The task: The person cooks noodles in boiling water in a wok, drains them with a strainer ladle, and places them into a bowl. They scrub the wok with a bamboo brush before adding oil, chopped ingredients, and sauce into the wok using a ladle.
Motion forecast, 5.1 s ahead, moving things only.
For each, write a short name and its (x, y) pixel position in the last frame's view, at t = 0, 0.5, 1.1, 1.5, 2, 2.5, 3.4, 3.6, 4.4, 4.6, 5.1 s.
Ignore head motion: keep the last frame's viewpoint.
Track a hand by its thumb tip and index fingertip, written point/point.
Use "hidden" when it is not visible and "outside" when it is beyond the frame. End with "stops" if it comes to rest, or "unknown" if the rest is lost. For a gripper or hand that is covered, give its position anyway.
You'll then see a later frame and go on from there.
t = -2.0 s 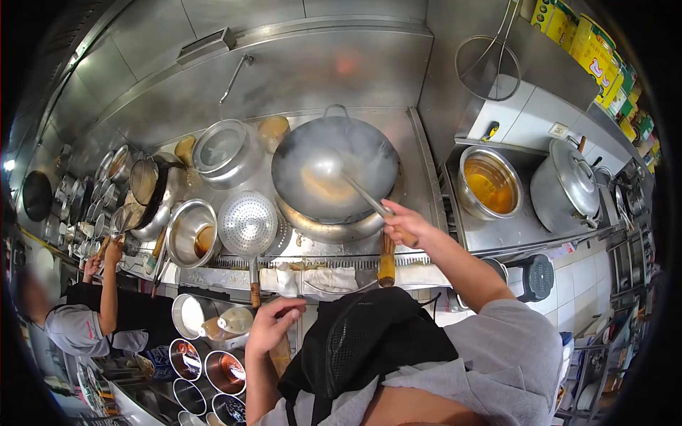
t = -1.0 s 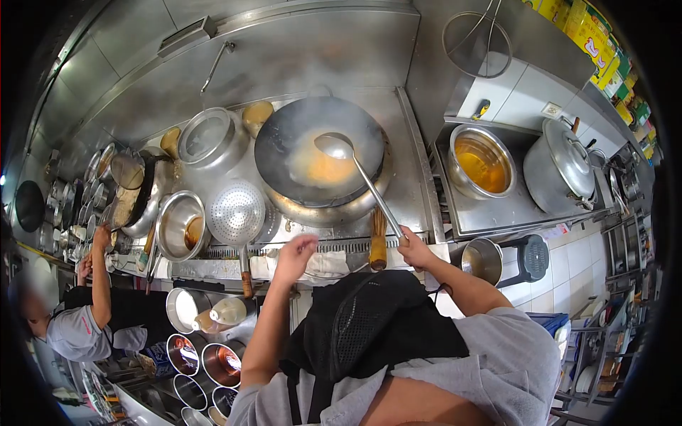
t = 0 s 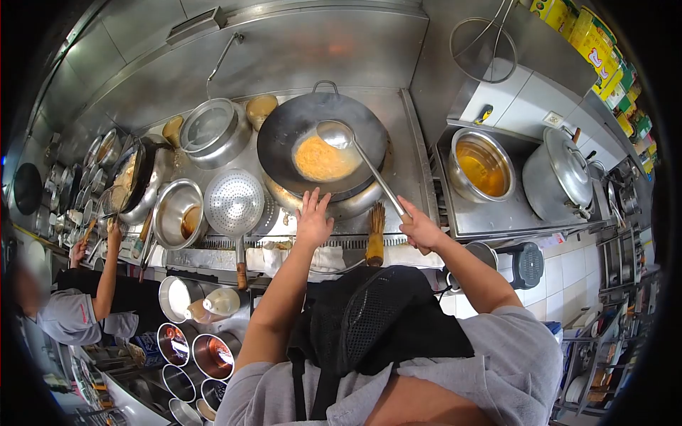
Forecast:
long steel ladle with wooden grip: (367, 162) (363, 161) (354, 172) (354, 166) (387, 130) (246, 121) (223, 103) (301, 95) (384, 154) (389, 159) (408, 162)
large black wok: (323, 146) (323, 147) (322, 146) (322, 147) (322, 147) (322, 147) (322, 147) (322, 147) (322, 147) (321, 147) (327, 160)
small folded white cloth: (273, 259) (273, 259) (273, 259) (273, 259) (272, 254) (207, 258) (188, 248) (225, 239) (301, 230) (311, 200) (319, 224)
left hand: (330, 222)/(328, 195) (327, 222)/(323, 196) (325, 218)/(321, 196) (302, 227)/(293, 209) (281, 261)/(263, 250) (209, 267)/(209, 251) (189, 256)/(207, 244) (229, 245)/(239, 236) (285, 218)/(300, 218) (299, 186)/(306, 192) (322, 214)/(323, 213)
right hand: (401, 229)/(401, 197) (397, 229)/(396, 198) (389, 233)/(385, 202) (386, 227)/(383, 197) (401, 197)/(404, 175) (262, 148)/(265, 138) (241, 105)/(243, 109) (318, 106)/(322, 108) (401, 184)/(397, 170) (413, 200)/(410, 178) (441, 247)/(441, 213)

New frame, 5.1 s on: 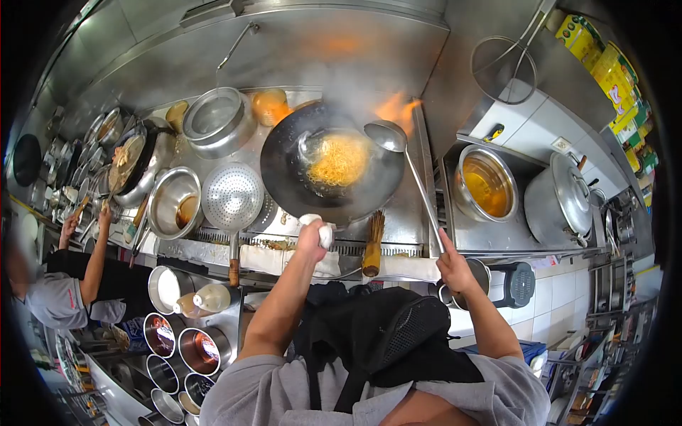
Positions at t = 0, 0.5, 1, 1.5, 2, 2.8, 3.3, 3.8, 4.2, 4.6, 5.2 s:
long steel ladle with wooden grip: (416, 176) (395, 176) (351, 170) (300, 138) (263, 114) (376, 189) (253, 220) (246, 213) (239, 189) (229, 150) (219, 107)
large black wok: (331, 163) (319, 188) (296, 197) (280, 184) (283, 149) (326, 150) stops
small folded white cloth: (319, 230) (298, 270) (260, 287) (234, 277) (246, 264) (295, 213) (246, 254) (244, 247) stops
left hand: (322, 219)/(324, 218) (305, 256)/(307, 257) (274, 267)/(279, 273) (253, 254)/(262, 262) (267, 243)/(279, 254) (304, 203)/(305, 203) (263, 263)/(246, 245) (250, 272)/(239, 262) (243, 259)/(244, 260) (240, 268)/(239, 267) (250, 273)/(249, 268)
right hand: (440, 264)/(443, 231) (451, 257)/(443, 222) (438, 250)/(418, 210) (440, 197)/(381, 159) (455, 114)/(343, 95) (429, 276)/(429, 241) (326, 264)/(306, 234) (299, 257)/(283, 229) (290, 259)/(279, 224) (261, 212)/(265, 176) (222, 131)/(225, 120)

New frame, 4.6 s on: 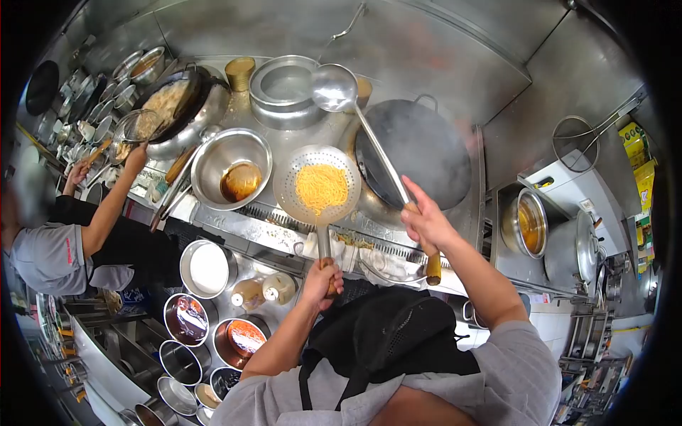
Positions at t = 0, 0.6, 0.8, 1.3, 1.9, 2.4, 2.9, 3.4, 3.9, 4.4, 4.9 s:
long steel ladle with wooden grip: (372, 138) (323, 78) (335, 82) (462, 108) (533, 115) (509, 110) (360, 77) (344, 76) (474, 110) (481, 114) (330, 82)
perforated steel strainer ladle: (319, 185) (332, 183) (341, 167) (407, 131) (435, 98) (418, 115) (411, 147) (416, 144) (420, 130) (431, 151) (426, 147)
left hand: (338, 265)/(332, 262) (357, 273)/(352, 266) (369, 264)/(361, 256) (421, 192)/(417, 192) (449, 177)/(445, 171) (431, 179)/(428, 175) (423, 208)/(417, 209) (423, 211)/(418, 211) (437, 184)/(433, 184) (432, 203)/(429, 202) (428, 218)/(421, 215)
right hand: (402, 217)/(405, 179) (323, 105)/(325, 95) (337, 83)/(340, 86) (477, 141)/(467, 124) (529, 204)/(530, 170) (526, 188)/(516, 157) (366, 110)/(366, 91) (349, 78)/(350, 80) (491, 141)/(481, 126) (485, 184)/(488, 153) (328, 110)/(328, 96)

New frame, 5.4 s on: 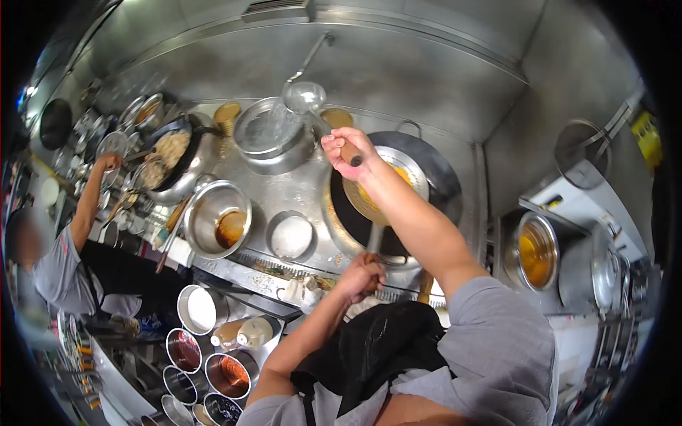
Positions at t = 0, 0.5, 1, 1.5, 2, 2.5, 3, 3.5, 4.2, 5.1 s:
long steel ladle with wooden grip: (322, 122) (422, 210) (507, 188) (612, 179) (570, 224) (548, 230) (496, 161) (481, 172) (503, 149) (558, 220)
perforated steel strainer ladle: (388, 185) (390, 191) (405, 218) (476, 143) (512, 137) (450, 162) (429, 154) (420, 167) (417, 196) (487, 45)
left hand: (383, 265)/(379, 260) (394, 252)/(387, 251) (390, 276)/(384, 272) (449, 238)/(449, 228) (458, 249)/(457, 227) (423, 258)/(419, 244) (425, 261)/(419, 245) (414, 269)/(407, 253) (404, 260)/(403, 253) (473, 133)/(467, 117)
right hand: (333, 131)/(332, 135) (444, 260)/(446, 234) (480, 310)/(510, 267) (587, 251)/(599, 190) (528, 302)/(542, 275) (518, 303)/(532, 279) (504, 230)/(498, 193) (485, 240)/(484, 203) (488, 225)/(504, 186) (523, 289)/(546, 262)

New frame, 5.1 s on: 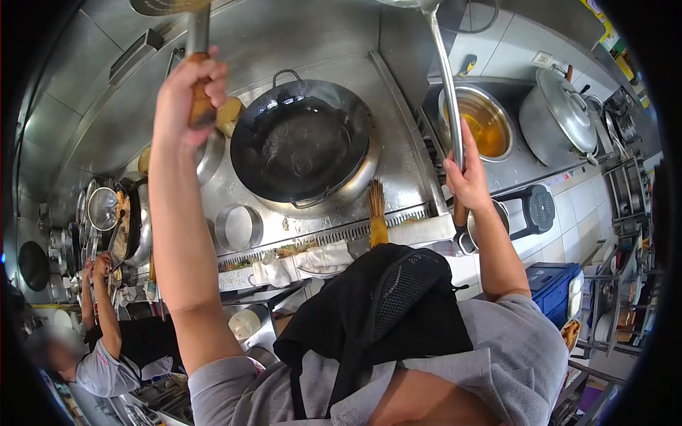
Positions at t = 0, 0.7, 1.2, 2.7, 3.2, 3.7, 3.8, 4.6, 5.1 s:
long steel ladle with wooden grip: (444, 69) (404, 87) (391, 90) (304, 63) (324, 53) (368, 50) (383, 50) (430, 126) (419, 117)
perforated steel strainer ladle: (170, 5) (165, 10) (277, 119) (276, 119) (281, 117) (274, 120) (249, 79) (234, 34) (249, 72)
left hand: (212, 67)/(217, 55) (212, 73)/(214, 63) (295, 197)/(293, 191) (303, 187)/(300, 185) (309, 183)/(305, 176) (293, 181)/(292, 180) (278, 168)/(275, 162) (254, 141)/(252, 127) (284, 181)/(280, 163)
right hand: (447, 165)/(461, 122) (416, 165)/(423, 128) (411, 172)/(416, 132) (342, 139)/(339, 91) (354, 126)/(354, 79) (388, 127)/(399, 79) (404, 135)/(415, 90) (439, 193)/(448, 160) (433, 193)/(442, 157)

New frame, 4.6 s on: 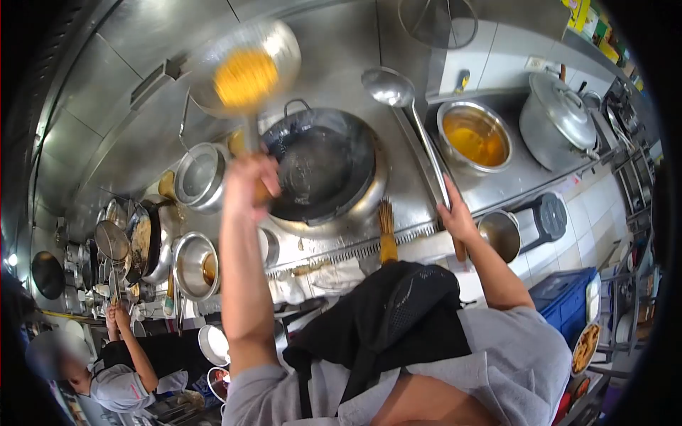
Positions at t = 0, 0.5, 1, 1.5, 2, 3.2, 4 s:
long steel ladle with wooden grip: (425, 142) (413, 134) (281, 103) (294, 122) (295, 97) (325, 180) (328, 159)
perforated steel strainer ladle: (245, 70) (222, 120) (196, 184) (185, 192) (187, 151) (216, 188) (198, 269)
left hand: (266, 161)/(265, 150) (294, 196)/(290, 182) (315, 231)/(306, 217) (318, 237)/(308, 224) (302, 196)/(294, 188) (319, 207)/(316, 206) (279, 313)/(281, 302)
right hand: (439, 204)/(445, 172) (431, 203)/(436, 169) (320, 167)/(315, 131) (345, 183)/(334, 145) (326, 152)/(319, 112) (358, 210)/(350, 185) (374, 180)/(361, 163)

